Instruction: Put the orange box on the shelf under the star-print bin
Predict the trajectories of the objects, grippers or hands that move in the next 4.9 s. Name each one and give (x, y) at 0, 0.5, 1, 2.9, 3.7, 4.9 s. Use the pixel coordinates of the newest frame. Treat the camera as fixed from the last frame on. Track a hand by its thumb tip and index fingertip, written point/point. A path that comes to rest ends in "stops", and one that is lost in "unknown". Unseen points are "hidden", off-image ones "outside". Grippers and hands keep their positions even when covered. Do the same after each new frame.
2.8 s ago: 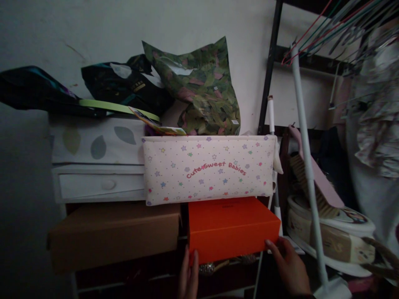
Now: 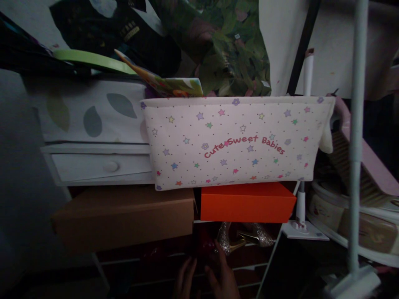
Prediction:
dark red shoe: (205, 248) (202, 246) (194, 243) (199, 234) stops
dark red shoe: (152, 254) (152, 254) (152, 254) (150, 257) (179, 254) (179, 244)
left hand: (193, 282)/(195, 258) (195, 263)/(194, 241) (192, 259)/(190, 239) unknown
right hand: (208, 266)/(216, 241) (203, 262)/(209, 237) (196, 257)/(196, 235) (161, 279)/(157, 251) (178, 258)/(186, 235) (230, 258)/(226, 229)

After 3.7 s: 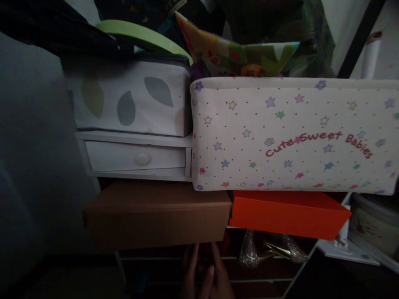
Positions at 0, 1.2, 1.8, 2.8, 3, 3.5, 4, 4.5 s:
dark red shoe: (204, 261) (203, 249) hidden hidden hidden hidden hidden hidden
glittery high-heeled shoe: (250, 250) (250, 250) (250, 250) (258, 245) (250, 243) (247, 241) (248, 249) (247, 250)
left hand: (204, 263)/(197, 244) (202, 265)/(196, 255) (214, 271)/(211, 260) (237, 292)/(233, 259) (246, 298)/(238, 257) (249, 294)/(240, 254) outside/(252, 261) (252, 292)/(242, 254)
right hand: (203, 265)/(209, 239) (260, 272)/(253, 238) (255, 268)/(254, 234) (261, 246)/(262, 235) (257, 245)/(258, 235) (252, 245)/(253, 233) (270, 248)/(262, 249) (262, 252)/(254, 241)

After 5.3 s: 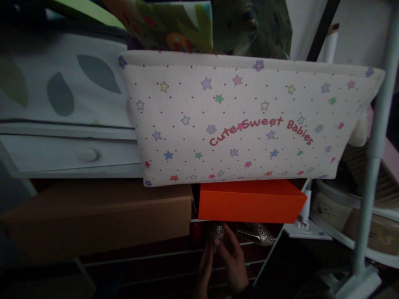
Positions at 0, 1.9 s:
left hand: (216, 291)/(212, 248) (220, 278)/(221, 259)

